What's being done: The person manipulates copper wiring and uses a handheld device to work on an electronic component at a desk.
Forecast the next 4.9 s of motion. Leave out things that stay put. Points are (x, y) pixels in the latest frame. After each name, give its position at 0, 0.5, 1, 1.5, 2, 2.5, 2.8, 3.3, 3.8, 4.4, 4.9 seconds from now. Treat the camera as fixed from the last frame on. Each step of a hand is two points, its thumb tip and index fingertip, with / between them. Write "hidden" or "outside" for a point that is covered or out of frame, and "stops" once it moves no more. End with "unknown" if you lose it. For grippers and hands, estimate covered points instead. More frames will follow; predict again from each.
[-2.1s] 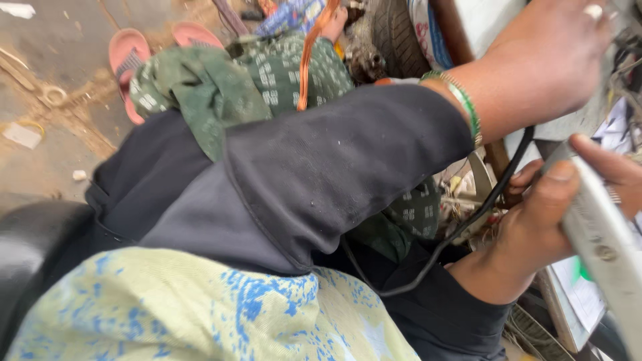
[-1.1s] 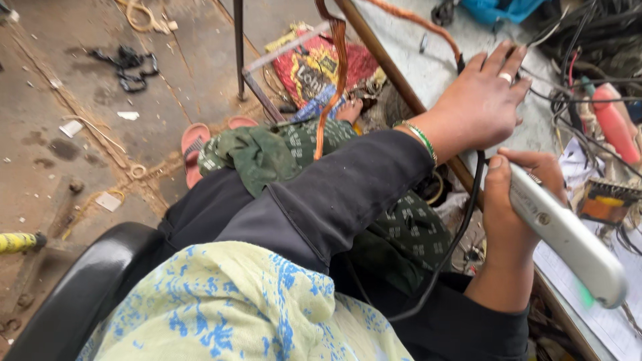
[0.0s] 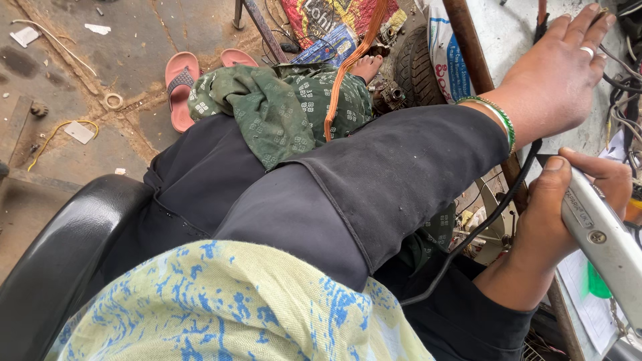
black cable with exposed copper strands: (541, 32) (549, 28) (550, 24) (547, 149) (551, 151) (555, 147) (551, 151) (547, 149) (549, 155) (551, 167) (553, 171)
silver utility knife: (605, 241) (597, 251) (585, 261) (604, 239) (604, 217) (605, 214) (603, 195) (598, 214) (594, 230) (592, 262) (589, 273)
left hand: (583, 80)/(598, 46) (591, 82)/(599, 43) (598, 77)/(608, 38) (598, 79)/(601, 51) (605, 82)/(601, 64) (603, 83)/(596, 71) (598, 88)/(591, 81) (603, 78)/(602, 58) (605, 81)/(601, 59) (615, 90)/(611, 78) (613, 94)/(620, 71)
right hand: (559, 170)/(565, 167) (557, 175)/(567, 174) (547, 182)/(558, 181) (569, 171)/(580, 180) (581, 163)/(589, 162) (586, 158)/(588, 157) (582, 154)/(584, 156) (573, 160)/(580, 165) (565, 175)/(572, 176) (562, 190)/(574, 186) (560, 194)/(574, 195)

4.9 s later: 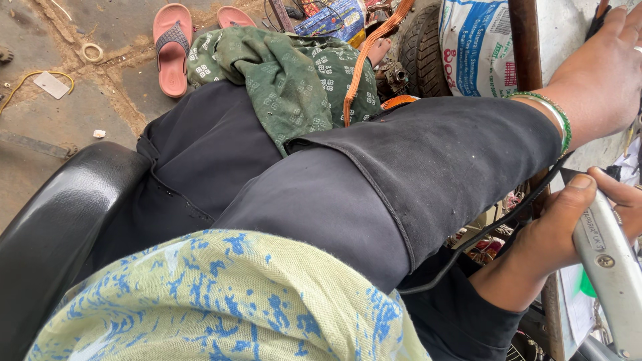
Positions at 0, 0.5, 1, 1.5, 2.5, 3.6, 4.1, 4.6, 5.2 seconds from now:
black cable with exposed copper strands: (562, 162) (567, 163) (565, 162) (566, 145) (539, 153) (633, 230) outside outside outside
silver utility knife: (608, 261) (607, 271) (587, 272) (599, 282) (587, 189) outside stops
left hand: (630, 87)/(638, 65) (639, 93)/(635, 72) (637, 88)/(632, 65) outside (634, 108)/(621, 105) (616, 223)/outside outside outside outside/(589, 355)
right hand: (584, 183)/(598, 184) (586, 194)/(599, 192) (573, 198)/(585, 196) (558, 192)/(564, 201) (633, 176)/outside (570, 347)/(577, 344) outside outside outside

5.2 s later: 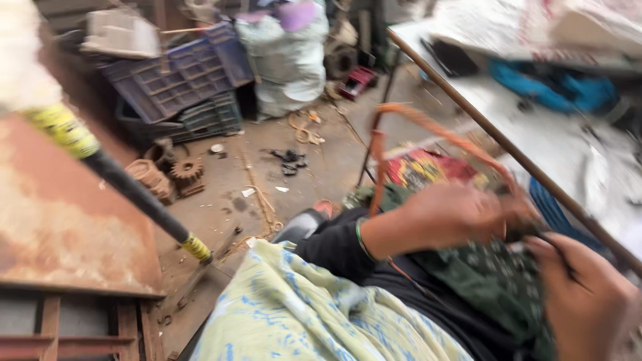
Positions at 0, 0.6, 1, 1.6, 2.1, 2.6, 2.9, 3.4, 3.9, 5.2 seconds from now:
black cable with exposed copper strands: (532, 231) (524, 249) (499, 214) (459, 212) (446, 233) (435, 240) (420, 247) (423, 243) (421, 254) (423, 245)
left hand: (497, 233)/(515, 217) (510, 258)/(514, 230) (504, 227)/(501, 215) (452, 219)/(465, 200) (430, 221)/(434, 216) (430, 223)/(421, 219) (419, 230)/(409, 234) (412, 235)/(430, 222) (417, 241)/(411, 247) (414, 234)/(414, 234)
right hand: (536, 246)/(544, 242) (548, 277)/(550, 266) (512, 245)/(499, 237) (475, 240)/(481, 236) (456, 252)/(461, 246) (440, 255)/(446, 245) (423, 263)/(434, 251) (436, 259)/(442, 248) (426, 268)/(436, 253) (434, 257)/(443, 247)

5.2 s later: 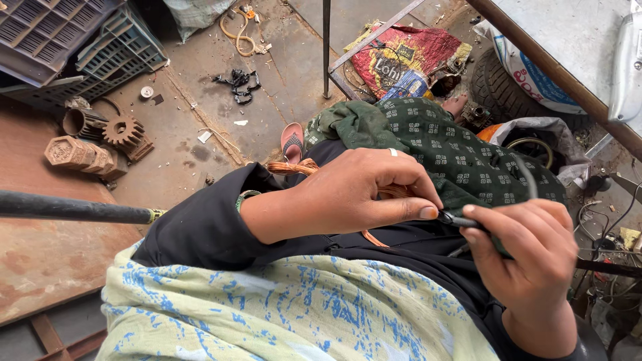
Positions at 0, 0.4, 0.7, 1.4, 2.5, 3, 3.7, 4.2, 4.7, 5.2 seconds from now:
black cable with exposed copper strands: (446, 217) (446, 220) (419, 215) (340, 202) (379, 216) (385, 232) (458, 318) (442, 268) (475, 235) (486, 229)
left hand: (434, 215)/(433, 207) (442, 210)/(429, 207) (449, 233)/(458, 143) (450, 241)/(502, 192) (441, 300)/outside (445, 321)/outside (441, 294)/(499, 354) (428, 262)/(475, 237) (468, 227)/(481, 221) (477, 219)/(495, 193)
right hand: (461, 224)/(473, 210) (437, 245)/(455, 204) (439, 233)/(448, 209) (491, 198)/(480, 208) (465, 335)/(494, 325) (458, 355)/(482, 357) (475, 324)/(479, 354) (524, 293)/(485, 287) (494, 275)/(516, 254) (518, 273)/(526, 250)

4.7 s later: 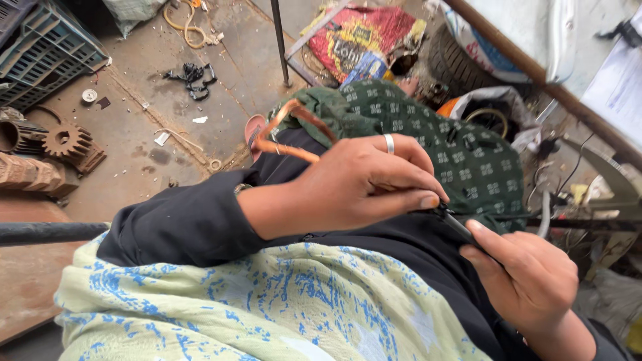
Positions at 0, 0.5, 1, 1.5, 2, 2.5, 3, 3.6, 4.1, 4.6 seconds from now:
black cable with exposed copper strands: (441, 211) (450, 203) (470, 210) (464, 209) (443, 167) (432, 158) (424, 136) (556, 88) outside outside
left hand: (433, 203)/(445, 196) (441, 195)/(455, 169) (431, 206)/(462, 206) (429, 200)/(466, 190) (432, 176)/(436, 156) (428, 170)/(431, 150) (423, 150)/(421, 129) (583, 77)/(550, 63) outside outside
right hand: (462, 247)/(479, 224) (482, 242)/(488, 220) (491, 242)/(492, 219) (481, 246)/(485, 217) (546, 348)/(569, 329) (455, 277)/(455, 256) (422, 336)/(407, 317) outside (619, 42)/(625, 38) (557, 27)/(587, 8)

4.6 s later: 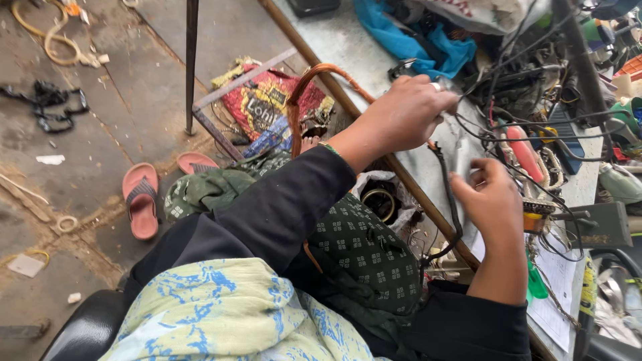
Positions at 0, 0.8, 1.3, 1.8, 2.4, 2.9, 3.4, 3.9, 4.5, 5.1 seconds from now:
silver utility knife: (461, 155) (553, 204) (492, 150) (457, 161) (544, 183) (519, 180) (517, 180) (538, 197) (627, 246) (489, 164)
left hand: (437, 118)/(448, 112) (429, 106)/(440, 101) (428, 105)/(437, 101) (428, 105)/(436, 102) (440, 118)/(439, 108) (443, 117)/(444, 108) (444, 116)/(443, 106) (447, 114)/(444, 104) (441, 111)/(437, 100) (435, 100)/(430, 85)
right hand: (457, 177)/(476, 167) (580, 203)/(567, 172) (519, 178)/(525, 171) (469, 166)/(480, 155) (514, 204)/(586, 205) (502, 208)/(566, 194) (503, 206)/(558, 197) (582, 248)/(572, 200) (631, 272)/(632, 248) (469, 160)/(480, 142)

